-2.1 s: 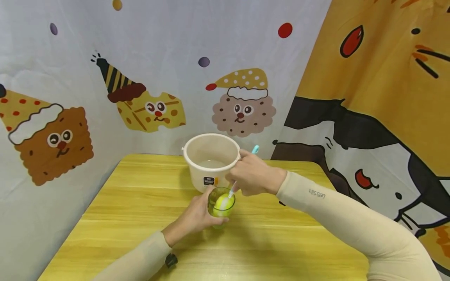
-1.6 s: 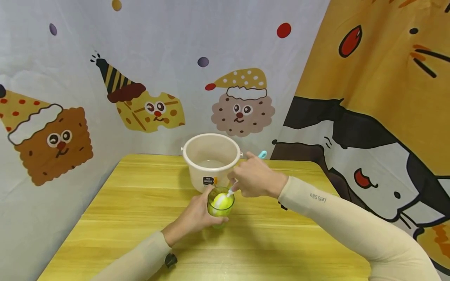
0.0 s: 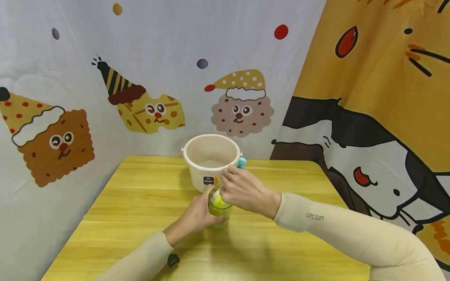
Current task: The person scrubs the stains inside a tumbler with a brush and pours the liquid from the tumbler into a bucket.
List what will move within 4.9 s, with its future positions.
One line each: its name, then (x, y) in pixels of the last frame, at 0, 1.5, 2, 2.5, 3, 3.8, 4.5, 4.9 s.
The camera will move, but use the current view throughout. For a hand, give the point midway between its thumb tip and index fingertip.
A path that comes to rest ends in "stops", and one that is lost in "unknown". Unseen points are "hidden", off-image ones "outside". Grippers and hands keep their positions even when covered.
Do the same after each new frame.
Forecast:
yellow sponge brush with blue handle: (227, 187) (226, 187) (229, 188) (231, 188) (233, 187) (239, 181) (245, 179) (248, 179)
right hand: (231, 187) (230, 184) (234, 189) (231, 191) (234, 187) (242, 181) (249, 179) (253, 178)

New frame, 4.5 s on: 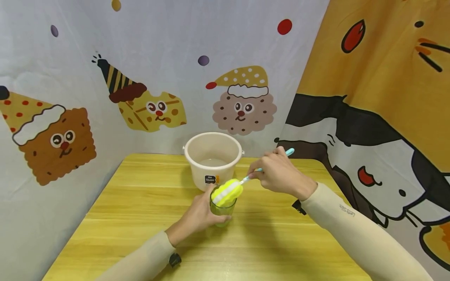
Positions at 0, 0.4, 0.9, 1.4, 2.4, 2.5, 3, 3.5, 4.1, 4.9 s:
yellow sponge brush with blue handle: (246, 179) (249, 178) (255, 178) (259, 178) (277, 181) (278, 181) (278, 184) (279, 187) (277, 191) (277, 193)
right hand: (250, 179) (254, 178) (259, 177) (266, 179) (282, 185) (284, 186) (285, 190) (285, 192) (284, 196) (284, 187)

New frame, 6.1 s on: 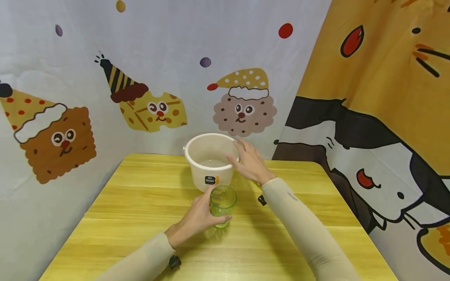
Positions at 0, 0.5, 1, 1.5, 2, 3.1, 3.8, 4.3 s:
green translucent tumbler: (223, 206) (223, 206) (223, 205) (221, 200) (212, 187) (196, 152) (197, 143) (199, 140)
left hand: (228, 201) (228, 202) (229, 201) (226, 197) (217, 182) (204, 145) (203, 139) (206, 138)

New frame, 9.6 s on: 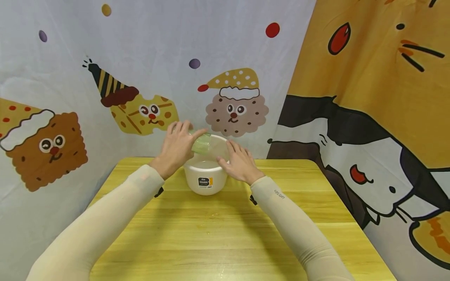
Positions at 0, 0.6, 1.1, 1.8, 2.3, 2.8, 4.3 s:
green translucent tumbler: (195, 142) (192, 144) (188, 146) (187, 151) (184, 159) (182, 171) (198, 204)
left hand: (201, 141) (200, 142) (196, 144) (192, 150) (188, 157) (186, 168) (203, 202)

